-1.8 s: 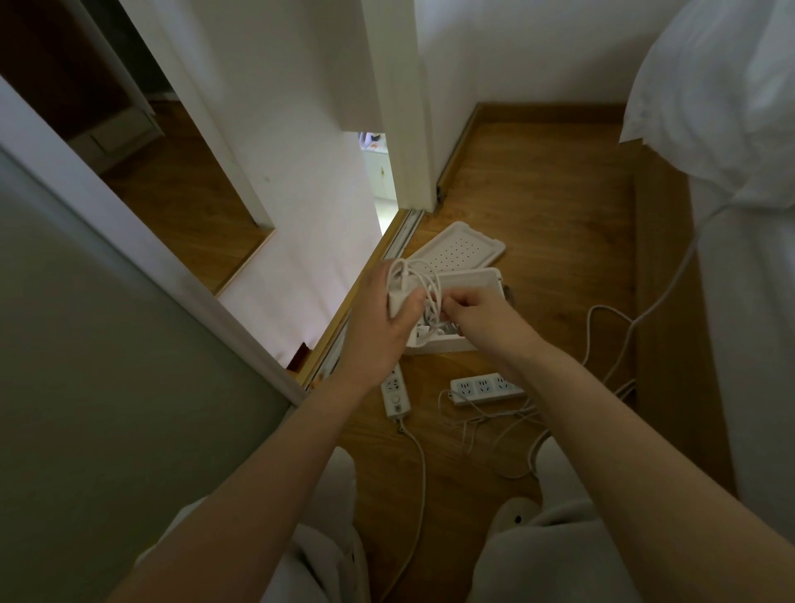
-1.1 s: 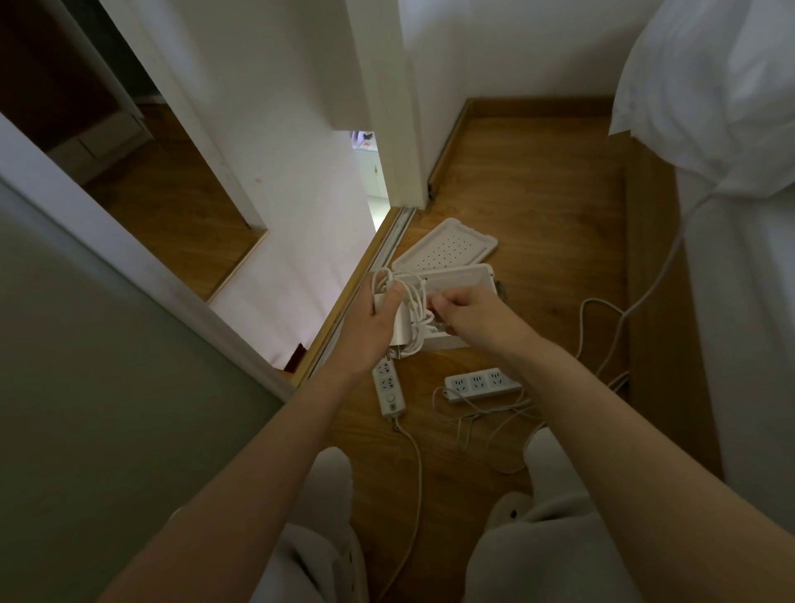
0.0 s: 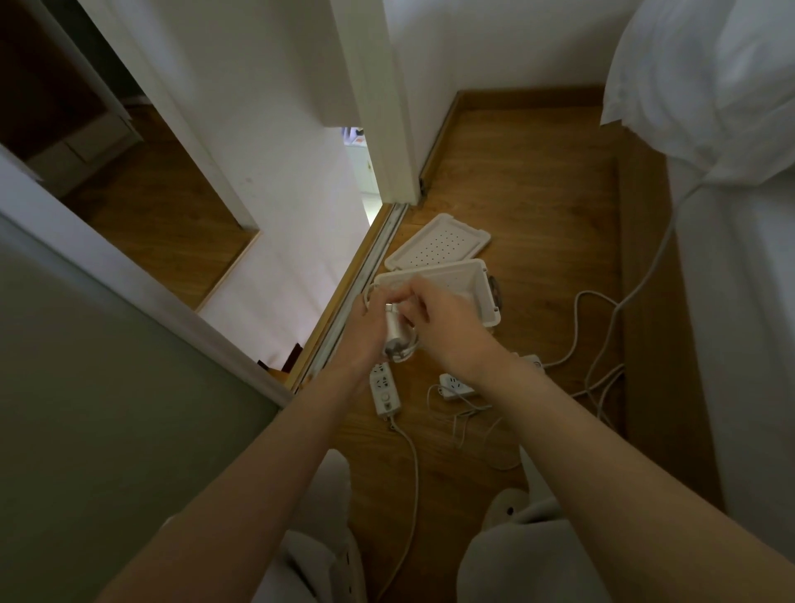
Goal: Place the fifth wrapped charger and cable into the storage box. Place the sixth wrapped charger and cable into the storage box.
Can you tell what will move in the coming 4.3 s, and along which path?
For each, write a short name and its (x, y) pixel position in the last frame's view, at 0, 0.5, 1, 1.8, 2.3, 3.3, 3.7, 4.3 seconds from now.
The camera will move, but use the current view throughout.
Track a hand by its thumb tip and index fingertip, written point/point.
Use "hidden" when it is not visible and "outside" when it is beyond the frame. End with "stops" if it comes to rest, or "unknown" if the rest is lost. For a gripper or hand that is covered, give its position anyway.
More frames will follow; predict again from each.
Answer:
cream-white charger with coiled white cable: (396, 329) (402, 329) (426, 316) (448, 322) (465, 303) (467, 312) stops
left hand: (392, 283)/(397, 291) (407, 280)/(419, 295) (423, 288)/(421, 285) (437, 314)/(424, 313) (422, 329)/(427, 326) (474, 360)/(478, 348) (482, 385)/(487, 365) (483, 385)/(487, 361)
right hand: (401, 295)/(388, 293) (415, 310)/(407, 283) (439, 299)/(443, 300) (435, 329)/(451, 310) (463, 309)/(478, 294) (499, 339)/(508, 342) (508, 368)/(507, 368) (505, 346)/(501, 348)

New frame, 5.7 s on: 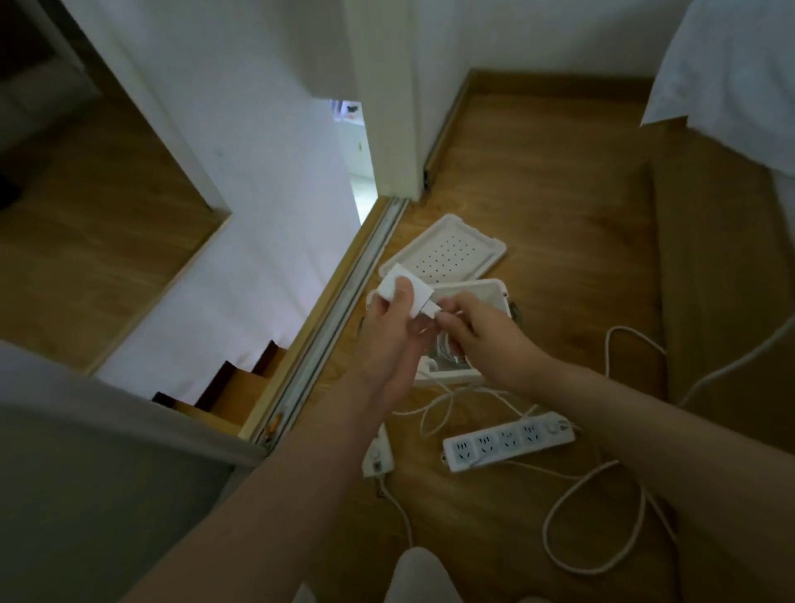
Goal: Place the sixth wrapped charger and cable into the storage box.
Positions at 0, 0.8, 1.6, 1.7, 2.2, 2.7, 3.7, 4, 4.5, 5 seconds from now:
white charger with long grey-white cable: (406, 292) (172, 327) (177, 581) (171, 594) (246, 562) (254, 522) (311, 582) outside (281, 529) (264, 516)
left hand: (404, 281)/(416, 278) (111, 273)/(195, 316) (228, 526)/(231, 521) (229, 522)/(239, 494) (271, 516)/(267, 499) (280, 464)/(256, 467) (321, 536)/(328, 557) (317, 572)/(312, 562) (311, 482)/(288, 467) (246, 430)/(289, 441)
right hand: (435, 308)/(429, 320) (343, 399)/(293, 392) (333, 509)/(313, 510) outside/(320, 593) (326, 435)/(350, 430) (303, 552)/outside (371, 540)/(367, 529) (393, 511)/(423, 544) (345, 549)/(335, 562) outside

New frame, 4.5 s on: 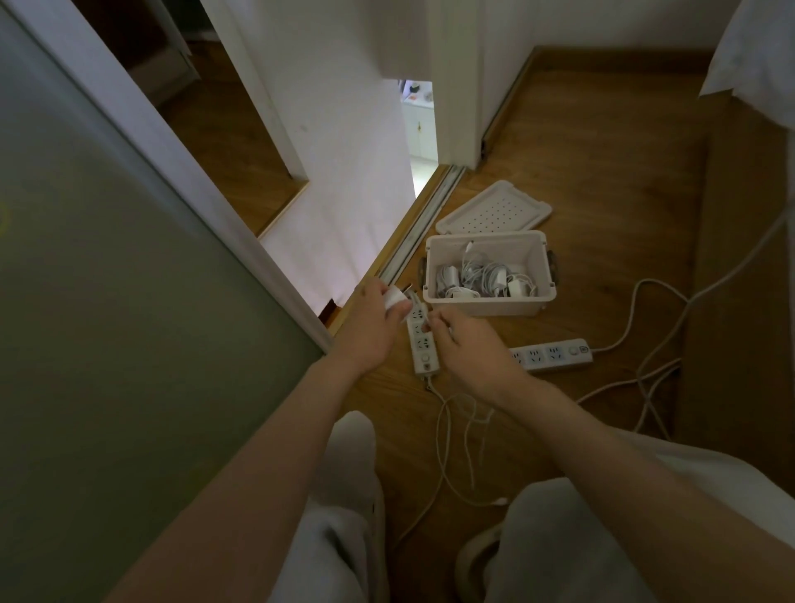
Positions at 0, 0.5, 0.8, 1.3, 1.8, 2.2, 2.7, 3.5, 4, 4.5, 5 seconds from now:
white charger with long grey-white cable: (395, 300) (391, 282) (370, 290) (347, 286) (360, 277) (403, 280) (430, 308) (411, 307) (408, 293) (419, 301) (400, 338)
left hand: (407, 292)/(394, 284) (375, 257)/(393, 275) (357, 268)/(376, 275) (331, 269)/(354, 273) (347, 255)/(370, 267) (392, 255)/(415, 264) (435, 276)/(449, 290) (428, 302)/(415, 288) (405, 279)/(419, 281) (417, 274)/(446, 284) (413, 308)/(423, 313)
right hand: (427, 314)/(419, 328) (415, 322)/(415, 346) (428, 322)/(416, 340) (435, 368)/(424, 368) (493, 324)/(480, 324) (392, 365)/(383, 358) (455, 325)/(463, 347) (452, 317)/(446, 326) (425, 363)/(407, 351) (442, 344)/(463, 356) (459, 316)/(469, 332)

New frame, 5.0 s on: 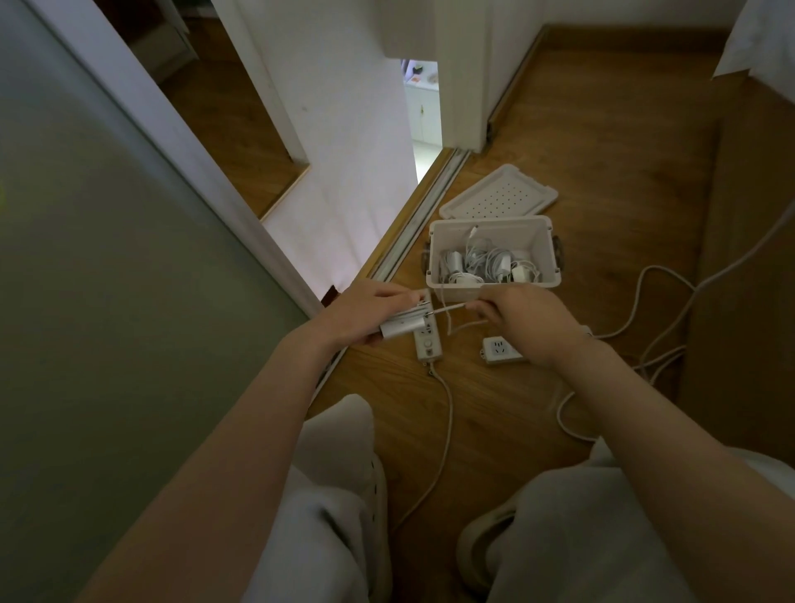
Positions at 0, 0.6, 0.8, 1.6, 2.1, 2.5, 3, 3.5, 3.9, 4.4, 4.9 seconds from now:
white charger with long grey-white cable: (405, 321) (412, 271) (409, 261) (407, 270) (425, 275) (407, 264) (421, 265) (429, 291) (436, 328) (457, 316) (451, 292)
left hand: (418, 290)/(429, 297) (416, 262)/(408, 247) (400, 239)/(400, 243) (395, 246)/(428, 267) (401, 248)/(448, 271) (380, 242)/(420, 260) (392, 239)/(440, 257) (432, 255)/(463, 278) (457, 285)/(459, 319) (470, 324)/(469, 284) (461, 291)/(454, 260)
right hand: (465, 300)/(475, 315) (426, 323)/(419, 313) (421, 338)/(418, 343) (426, 343)/(422, 288) (403, 339)/(404, 319) (437, 349)/(457, 348) (406, 345)/(401, 340) (444, 337)/(454, 352) (457, 320)/(452, 316) (475, 296)/(481, 307) (470, 290)/(472, 313)

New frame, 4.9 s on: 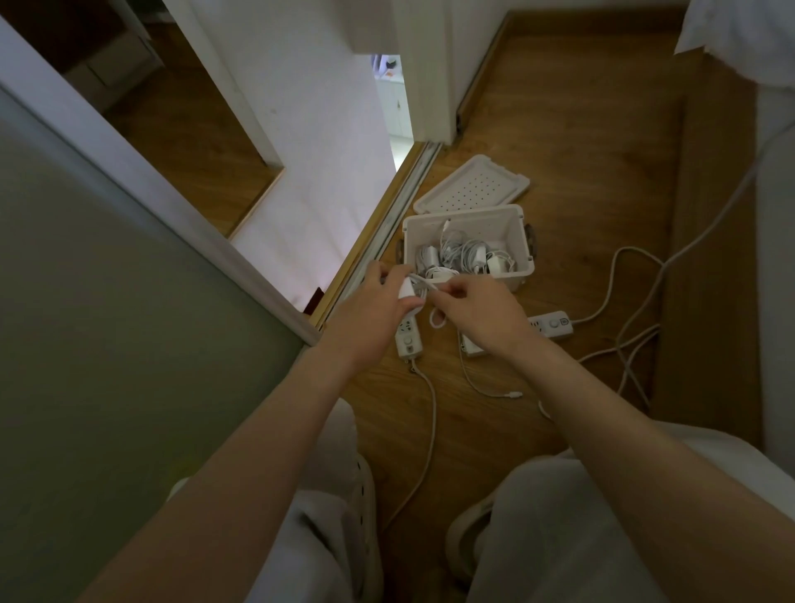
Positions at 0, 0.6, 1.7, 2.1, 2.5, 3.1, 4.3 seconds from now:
white charger with long grey-white cable: (410, 290) (389, 272) (379, 289) (394, 307) (389, 277) (378, 267) (379, 301)
left hand: (420, 289)/(413, 257) (383, 258)/(374, 250) (385, 243)/(419, 254) (406, 274)/(414, 270) (391, 256)/(391, 246) (365, 237)/(402, 234) (379, 274)/(383, 281)
right hand: (428, 286)/(431, 310) (445, 277)/(426, 289) (431, 308)/(431, 326) (434, 274)/(434, 293) (414, 291)/(401, 301) (409, 333)/(401, 340) (393, 349)/(374, 334)

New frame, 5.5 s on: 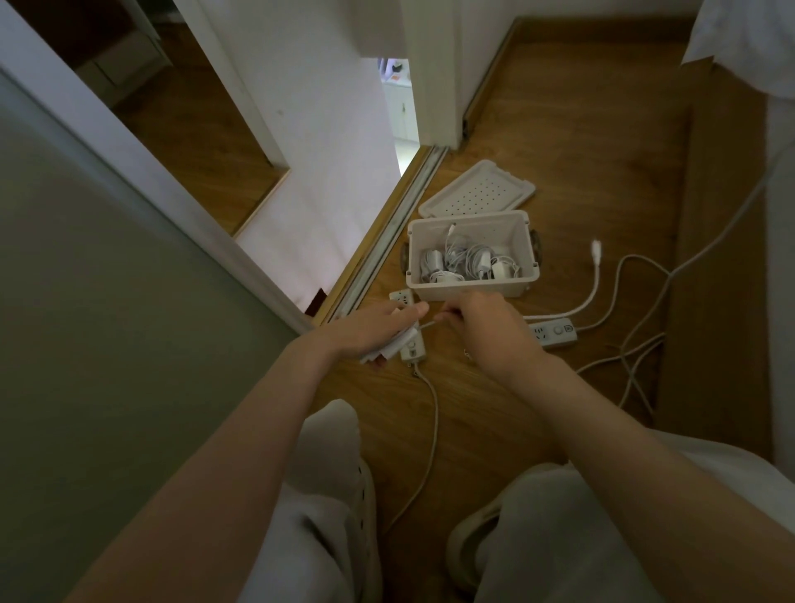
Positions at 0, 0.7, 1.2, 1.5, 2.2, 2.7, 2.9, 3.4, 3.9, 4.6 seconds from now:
white charger with long grey-white cable: (393, 343) (373, 295) (386, 281) (389, 271) (411, 281) (408, 283) (413, 296) (410, 307) (417, 310) (418, 299)
left hand: (427, 305)/(417, 323) (403, 288)/(391, 267) (382, 243)/(392, 258) (365, 233)/(393, 248) (392, 232)/(441, 265) (414, 234)/(434, 263) (423, 247)/(443, 282) (424, 260)/(438, 283) (440, 269)/(434, 281) (431, 261)/(433, 281)
right hand: (435, 311)/(436, 316) (434, 329)/(400, 280) (421, 335)/(382, 313) (438, 322)/(426, 319) (469, 288)/(455, 277) (448, 297)/(433, 294) (431, 307)/(414, 302) (437, 285)/(429, 266) (434, 300)/(436, 290) (463, 255)/(452, 248)

